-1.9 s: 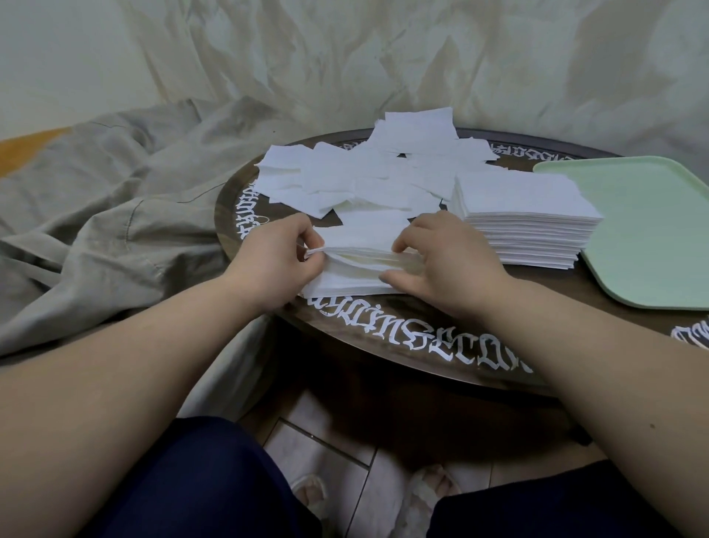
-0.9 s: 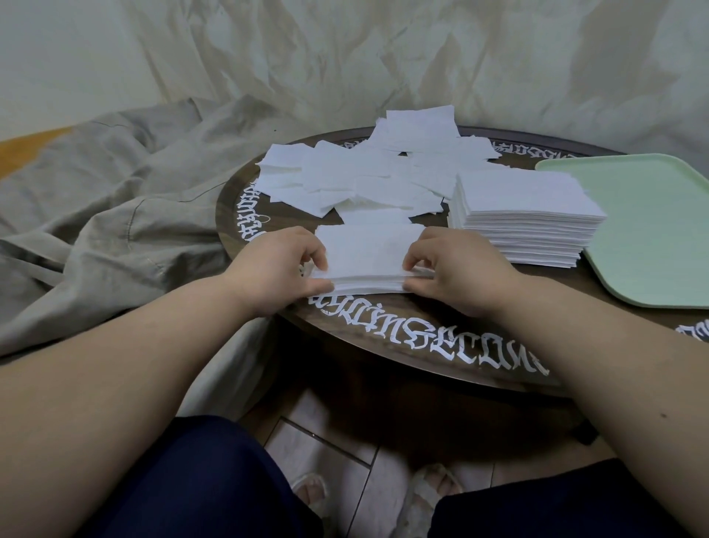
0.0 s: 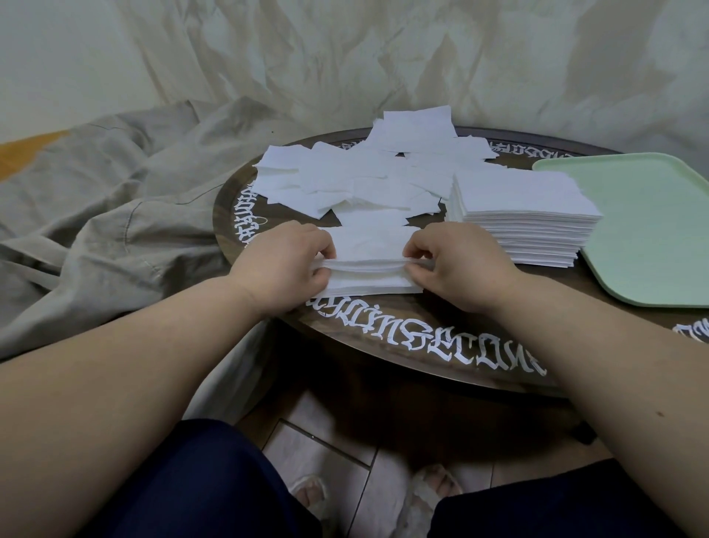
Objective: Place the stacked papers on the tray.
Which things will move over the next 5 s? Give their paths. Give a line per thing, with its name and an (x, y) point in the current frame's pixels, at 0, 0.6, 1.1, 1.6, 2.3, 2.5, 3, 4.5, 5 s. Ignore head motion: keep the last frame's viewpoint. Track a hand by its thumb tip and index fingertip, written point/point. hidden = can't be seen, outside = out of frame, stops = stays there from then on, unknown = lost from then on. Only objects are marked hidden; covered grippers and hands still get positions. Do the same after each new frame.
left hand: (326, 265)/(329, 253) (305, 275)/(305, 264) (326, 295)/(299, 276) (328, 292)/(296, 276) (325, 287)/(295, 283) (321, 296)/(296, 283) (326, 281)/(288, 276) (323, 232)/(324, 203) (306, 196)/(304, 171)
right hand: (405, 258)/(403, 251) (406, 262)/(407, 258) (397, 280)/(425, 266) (394, 281)/(420, 267) (393, 280)/(421, 270) (395, 289)/(419, 267) (393, 281)/(414, 266) (389, 212)/(389, 181) (346, 199)/(347, 163)

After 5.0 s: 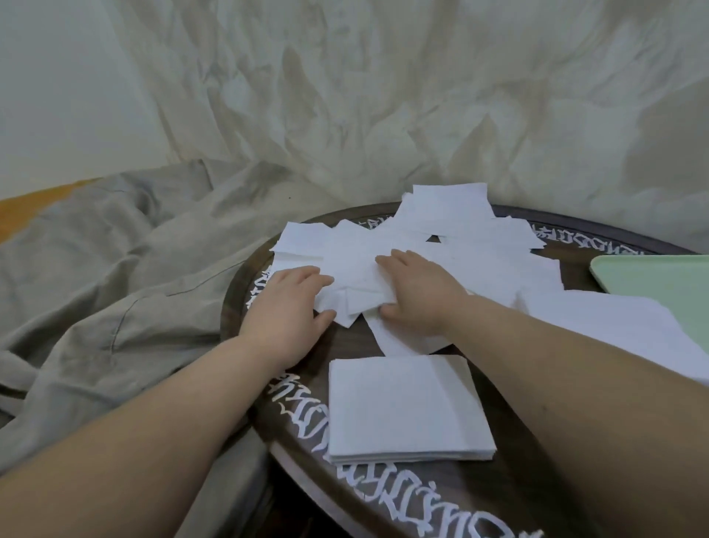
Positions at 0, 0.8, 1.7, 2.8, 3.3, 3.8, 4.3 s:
white paper napkin: (349, 272) (341, 244) (384, 305) (248, 324) (356, 324) (269, 313) (393, 379)
white paper napkin: hidden hidden (503, 387) (471, 494) outside outside hidden
white paper napkin: hidden hidden (446, 475) (320, 389) (473, 528) (497, 449) outside
white paper napkin: hidden hidden hidden hidden hidden (310, 374) (499, 491)
left hand: (334, 302)/(331, 268) (383, 241)/(381, 261) (385, 329)/(378, 317) (268, 336)/(260, 333) (376, 367)/(385, 353) (279, 335)/(279, 317) (391, 393)/(394, 375)
right hand: (380, 303)/(379, 256) (395, 280)/(372, 261) (463, 305)/(457, 304) (460, 426)/(450, 429) (479, 379)/(474, 383) (509, 386)/(509, 393) (525, 338)/(533, 385)

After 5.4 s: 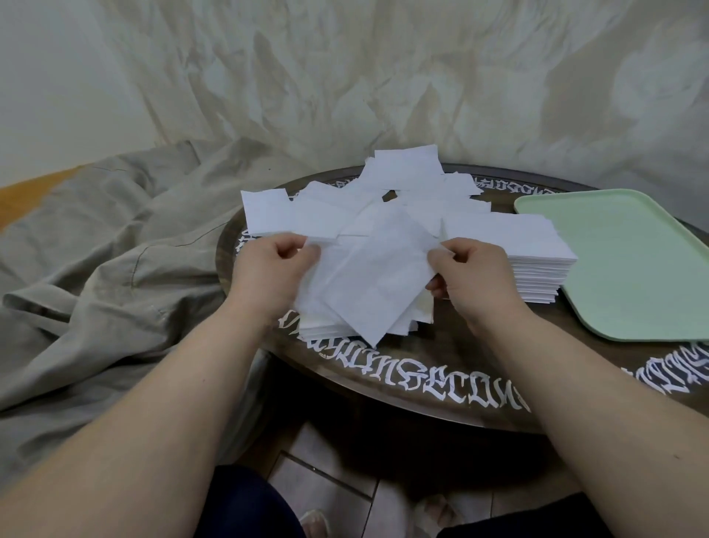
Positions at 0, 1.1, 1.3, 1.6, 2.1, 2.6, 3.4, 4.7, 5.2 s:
white paper napkin: (319, 277) (289, 225) (316, 210) (359, 232) (377, 254) (371, 248) (380, 261) (379, 289) (377, 287)
white paper napkin: (379, 277) (377, 286) (370, 295) (370, 295) (370, 295) (370, 295) (370, 295) hidden hidden
left hand: (315, 244)/(322, 252) (258, 216)/(266, 211) (305, 215)/(307, 208) (343, 239)/(333, 234) (341, 247)/(341, 253) (351, 224)/(351, 211) (336, 260)/(335, 243) (332, 292)/(325, 287) (329, 289)/(321, 291)
right hand: (438, 250)/(423, 260) (422, 280)/(451, 303) (418, 245)/(418, 270) (420, 230)/(397, 257) (424, 273)/(424, 269) (404, 268)/(402, 254) (433, 280)/(423, 274) (429, 313)/(425, 315) (427, 293)/(422, 297)

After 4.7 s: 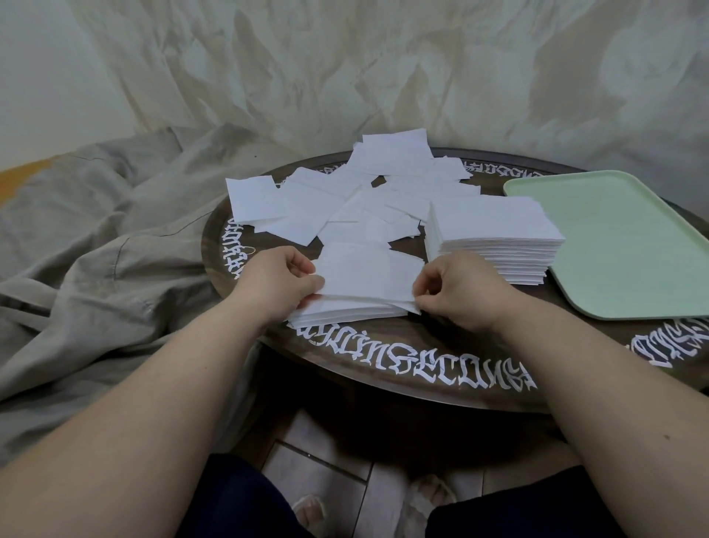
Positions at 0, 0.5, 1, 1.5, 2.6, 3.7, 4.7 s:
left hand: (321, 279)/(313, 274) (317, 275)/(310, 278) (329, 290)/(322, 280) (328, 293)/(321, 288) (323, 270)/(317, 269) (330, 273)/(314, 274) (336, 286)/(337, 273)
right hand: (418, 297)/(415, 299) (417, 278)/(411, 282) (415, 281)/(409, 286) (412, 278)/(407, 280) (417, 295)/(413, 301) (405, 289)/(407, 290) (423, 277)/(419, 281)

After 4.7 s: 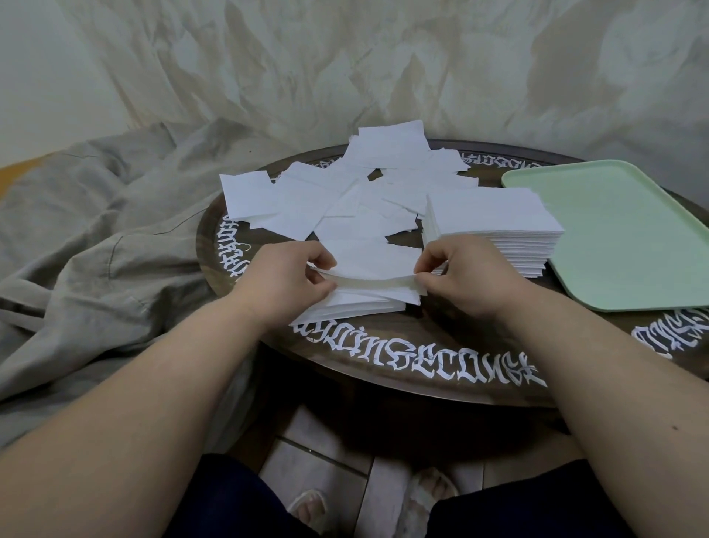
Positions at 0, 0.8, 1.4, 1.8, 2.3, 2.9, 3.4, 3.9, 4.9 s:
white paper napkin: (369, 260) (371, 221) (368, 262) (365, 262) (362, 263) (357, 263) (361, 261) (359, 267) (361, 261)
left hand: (333, 283)/(333, 269) (319, 241)/(323, 237) (314, 276)/(323, 276) (308, 277)/(317, 278) (304, 280)/(317, 281) (289, 273)/(310, 271) (326, 280)/(326, 274) (314, 275)/(320, 274) (313, 275)/(318, 275)
right hand: (420, 271)/(417, 275) (427, 237)/(424, 238) (418, 283)/(417, 288) (415, 283)/(413, 289) (398, 295)/(398, 281) (401, 279)/(395, 282) (401, 279)/(398, 280) (394, 299)/(396, 294) (408, 272)/(403, 276)

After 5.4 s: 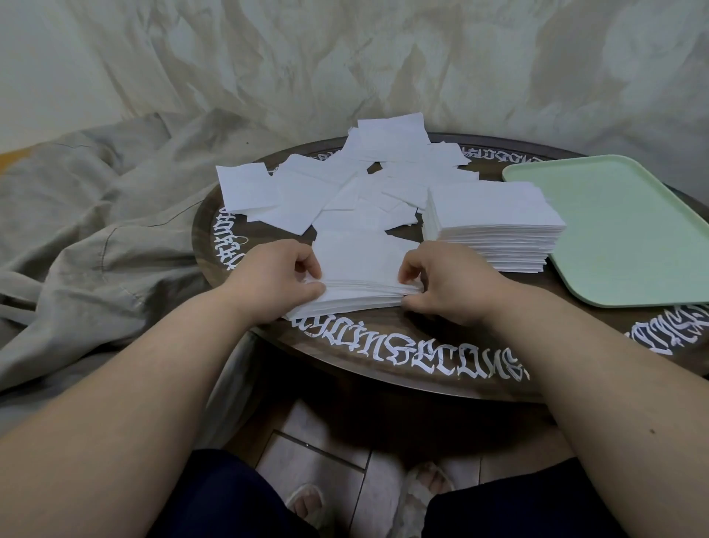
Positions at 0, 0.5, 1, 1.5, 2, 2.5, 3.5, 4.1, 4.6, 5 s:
short stack of white paper napkins: (351, 301) (351, 301) (351, 301) (351, 301) (344, 276) (345, 275) (342, 272) (338, 275) (343, 262) (334, 261)
white paper napkin: (361, 258) (363, 250) (362, 248) (346, 263) (343, 264) (344, 265) (343, 265) (340, 269) (348, 266) (343, 270)
left hand: (323, 287)/(318, 279) (336, 286)/(327, 266) (321, 260)/(322, 255) (307, 296)/(301, 281) (304, 308)/(295, 294) (309, 314)/(292, 294) (316, 305)/(317, 285) (298, 287)/(285, 290) (335, 318)/(320, 231) (333, 321)/(325, 236)
right hand: (401, 292)/(400, 280) (416, 256)/(410, 254) (413, 252)/(408, 251) (397, 273)/(394, 275) (384, 286)/(392, 276) (381, 298)/(396, 274) (373, 291)/(386, 277) (376, 284)/(388, 276) (367, 314)/(363, 213) (356, 312)/(349, 228)

